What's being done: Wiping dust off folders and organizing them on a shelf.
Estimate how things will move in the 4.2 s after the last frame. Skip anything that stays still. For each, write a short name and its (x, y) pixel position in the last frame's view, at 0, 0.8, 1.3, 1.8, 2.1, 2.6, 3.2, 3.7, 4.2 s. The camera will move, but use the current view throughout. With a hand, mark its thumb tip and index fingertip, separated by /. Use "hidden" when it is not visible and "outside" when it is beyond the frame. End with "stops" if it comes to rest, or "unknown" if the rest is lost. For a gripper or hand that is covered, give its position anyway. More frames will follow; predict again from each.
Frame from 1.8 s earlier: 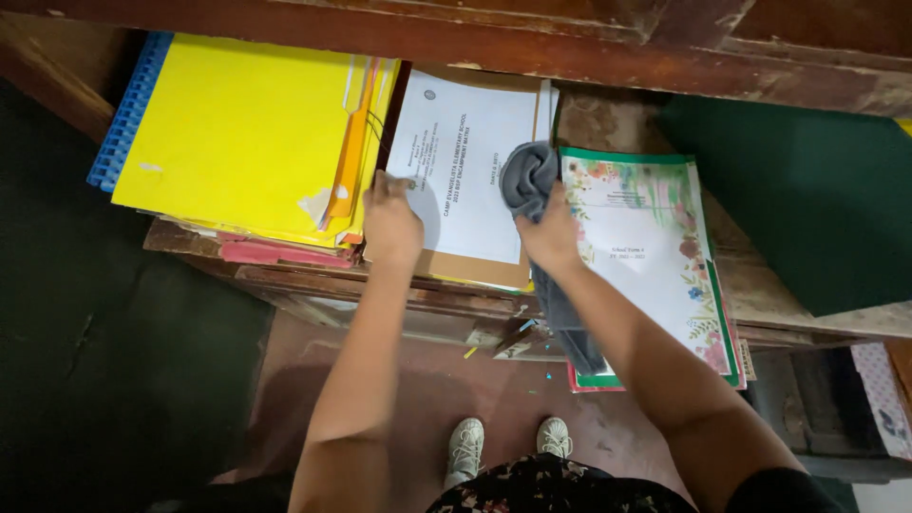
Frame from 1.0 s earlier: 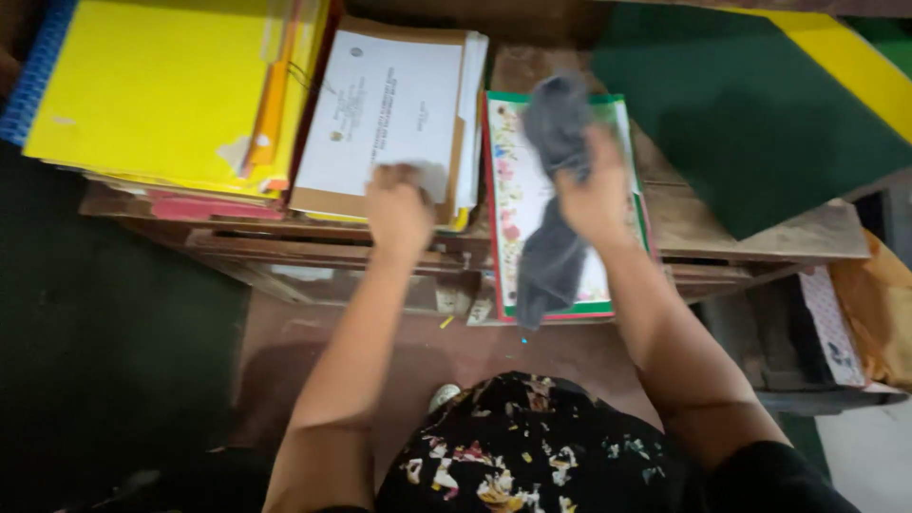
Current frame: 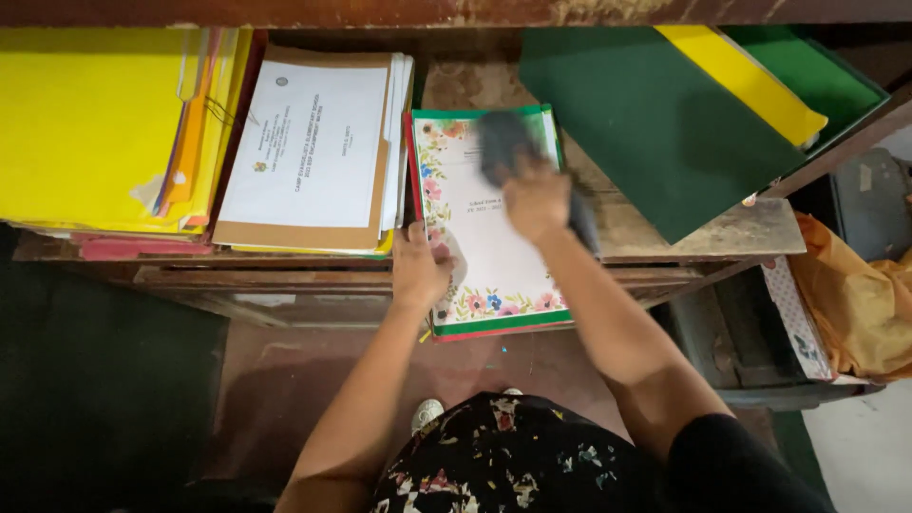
gray cleaning cloth: (516, 160) (445, 200) (473, 223) (614, 235) (622, 243) (607, 256) (563, 289) (514, 213) (466, 246)
green folder with floral cover: (492, 222) (492, 222) (492, 222) (481, 209) (470, 216) (462, 213) (466, 214) (450, 211) (410, 187)
left hand: (454, 263)/(422, 225) (454, 256)/(422, 226) (451, 246)/(424, 242) (425, 234)/(407, 227) (533, 282)/(499, 237) (540, 291)/(507, 250) (533, 286)/(526, 253) (560, 320)/(591, 298) (428, 251)/(426, 214)
right hand: (505, 195)/(500, 177) (455, 229)/(445, 210) (482, 252)/(472, 236) (609, 252)/(620, 226) (627, 255)/(648, 218) (612, 262)/(630, 229) (572, 241)/(559, 241) (533, 226)/(519, 205) (475, 288)/(450, 270)

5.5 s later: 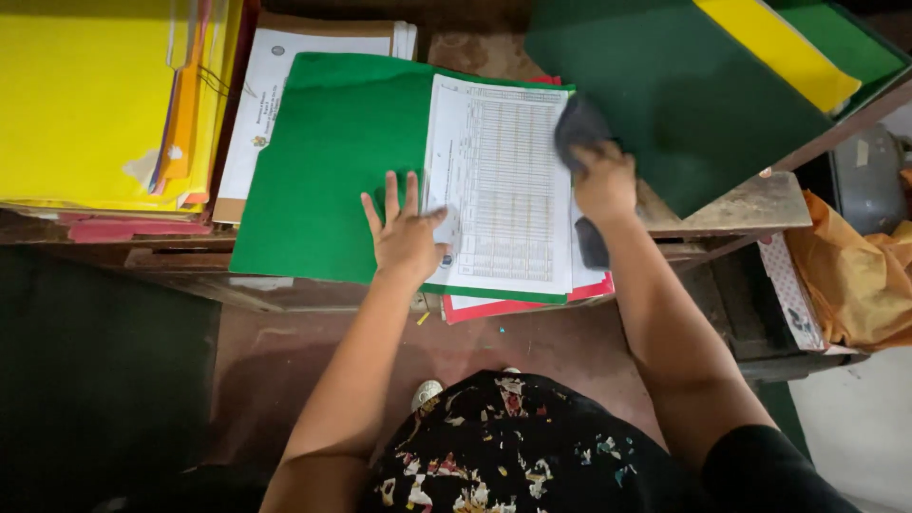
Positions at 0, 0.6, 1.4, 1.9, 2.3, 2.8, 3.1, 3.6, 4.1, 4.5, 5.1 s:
gray cleaning cloth: (581, 143) (557, 115) (529, 189) (503, 209) (529, 165) (427, 141) (443, 81) (498, 66) (402, 91) (411, 63) (371, 99)
left hand: (451, 249)/(443, 212) (453, 248)/(448, 212) (428, 220)/(451, 212) (432, 231)/(446, 214) (435, 233)/(441, 214) (441, 237)/(441, 211) (433, 241)/(438, 220) (437, 231)/(443, 217) stops
right hand: (575, 175)/(567, 156) (548, 155)/(534, 130) (534, 222)/(522, 207) (525, 230)/(509, 223) (527, 202)/(513, 188) (458, 168)/(425, 159) (461, 115)/(439, 99) (497, 103)/(481, 81) (412, 129)/(382, 112) (417, 105)/(396, 84) (386, 132)/(359, 118)

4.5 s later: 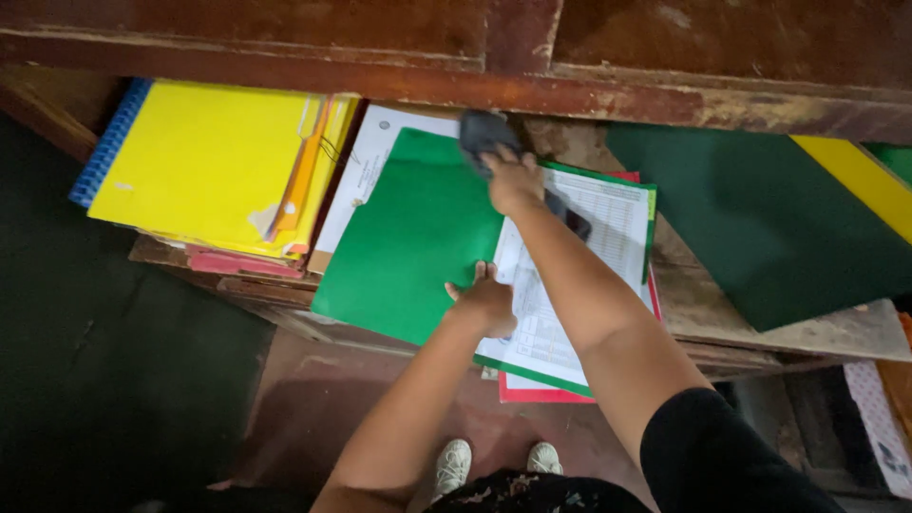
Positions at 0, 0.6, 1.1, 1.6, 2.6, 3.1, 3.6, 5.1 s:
gray cleaning cloth: (493, 145) (455, 176) (435, 219) (408, 263) (679, 333) (637, 334) (642, 332) (448, 222)
green folder with floral cover: (492, 259) (492, 259) (511, 270) (512, 269) (573, 303) (577, 299) (596, 278) (426, 200)
left hand: (508, 317)/(508, 293) (506, 311)/(508, 295) (362, 272)/(363, 262) (362, 294)/(349, 275) (646, 390)/(628, 375) (532, 327)/(503, 284) (536, 331)/(525, 296) (381, 229)/(370, 204)
right hand: (493, 183)/(476, 161) (464, 208)/(441, 191) (450, 256)/(428, 231) (438, 297)/(415, 273) (685, 337)/(686, 327) (641, 358)/(660, 352) (631, 351)/(662, 335) (464, 256)/(455, 224)

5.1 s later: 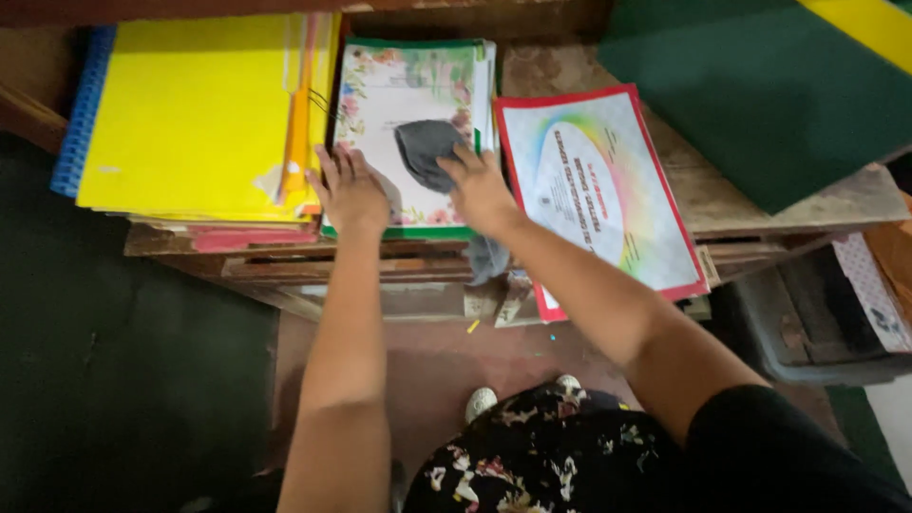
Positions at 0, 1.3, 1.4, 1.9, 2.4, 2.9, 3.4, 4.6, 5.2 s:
gray cleaning cloth: (435, 160) (543, 255) (540, 245) (570, 158) (604, 110) (537, 129) (544, 225) (716, 270) (707, 253)
green folder with floral cover: (409, 138) (383, 151) stops
red report folder labeled English: (598, 200) (598, 200) (598, 200) (598, 200) (598, 200) (598, 200) (598, 200) (584, 218) (621, 251)
left hand: (369, 174)/(353, 151) (516, 273)/(499, 236) (516, 274)/(505, 230) (532, 283)/(512, 229) (535, 279)/(516, 225) (542, 262)/(521, 235) (513, 249)/(503, 235) (568, 284)/(550, 251) (611, 264)/(608, 240)
right hand: (456, 192)/(442, 160) (579, 255)/(558, 222) (556, 296)/(536, 258) (550, 210)/(561, 169) (594, 162)/(590, 134) (559, 169)/(541, 143) (552, 284)/(541, 249) (737, 271)/(727, 267) (722, 261)/(699, 261)

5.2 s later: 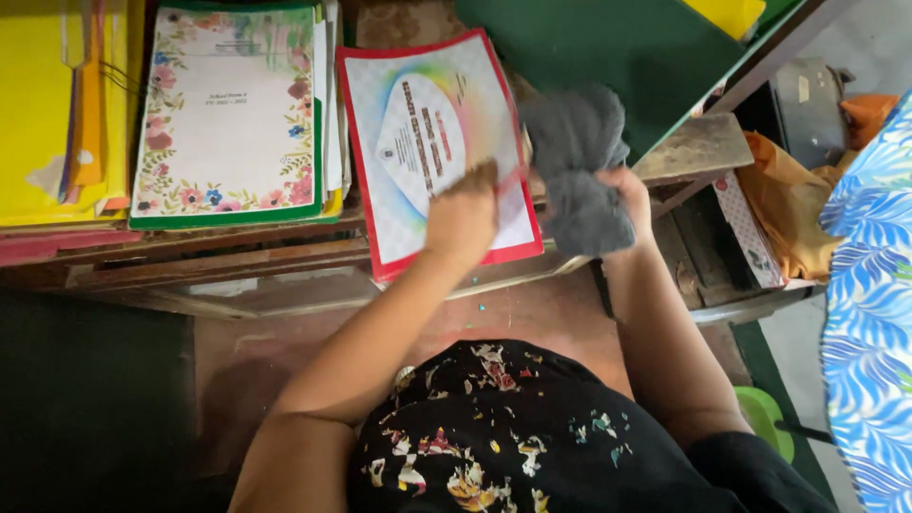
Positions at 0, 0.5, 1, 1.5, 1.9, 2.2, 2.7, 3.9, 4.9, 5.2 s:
gray cleaning cloth: (577, 168) (533, 182) (590, 147) (461, 154) (455, 45) (421, 139) (502, 67) (432, 195) (621, 158) (626, 180)
red report folder labeled English: (492, 174) (433, 114) (472, 148) (470, 151) (471, 159) (477, 154) (479, 161) (480, 162) (551, 150) (495, 132)
left hand: (494, 192)/(490, 169) (421, 151)/(401, 130) (449, 195)/(424, 185) (435, 198)/(409, 175) (434, 200)/(412, 177) (431, 198)/(414, 177) (437, 200)/(418, 182) (416, 201)/(413, 188) (531, 161)/(566, 138) (565, 184)/(582, 138)
right hand: (590, 174)/(572, 177) (547, 169)/(529, 172) (567, 145)/(575, 144) (478, 175)/(467, 153) (420, 80)/(458, 48) (423, 189)/(420, 156) (499, 90)/(507, 82) (441, 241)/(440, 226) (590, 151)/(579, 96) (591, 163)/(584, 152)

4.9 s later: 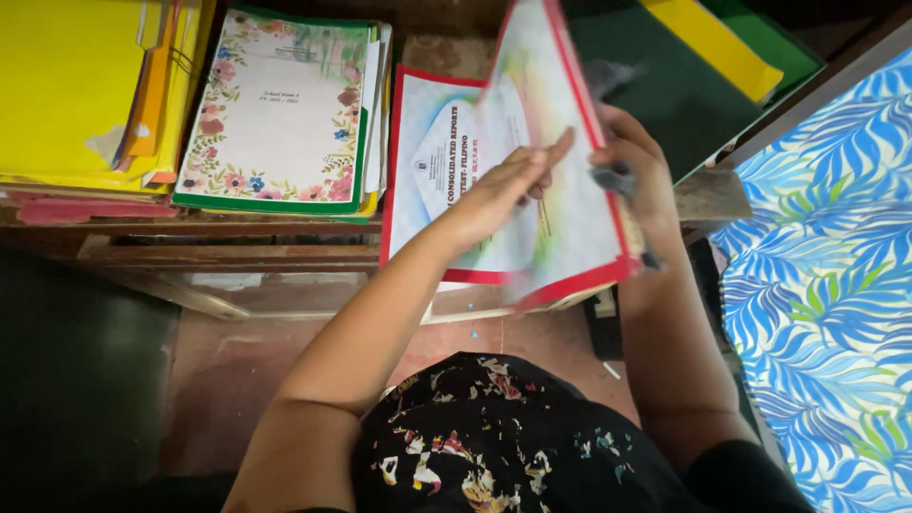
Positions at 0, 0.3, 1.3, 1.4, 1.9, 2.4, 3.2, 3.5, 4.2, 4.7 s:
gray cleaning cloth: (616, 168) (619, 191) (616, 160) (598, 173) (542, 211) (529, 214) (448, 180) (374, 146) (332, 133) (340, 130)
red report folder labeled English: (553, 157) (503, 138) (458, 171) (455, 170) (465, 165) (480, 176) (398, 111) (328, 97) (297, 83) (297, 79)
left hand: (538, 153)/(569, 143) (564, 187)/(582, 147) (490, 251)/(496, 209) (476, 232)/(474, 199) (431, 214)/(402, 175) (431, 220)/(406, 191) (324, 166)/(335, 126) (264, 135)/(269, 107) (254, 118)/(259, 112) (277, 198)/(294, 134)
right hand: (588, 158)/(582, 111) (588, 174)/(582, 163) (643, 126)/(632, 132) (610, 146)/(603, 147) (558, 182)/(546, 189) (534, 189)/(565, 181) (469, 157)/(474, 149) (392, 121)/(397, 126) (336, 118)/(353, 85) (369, 194)/(339, 129)

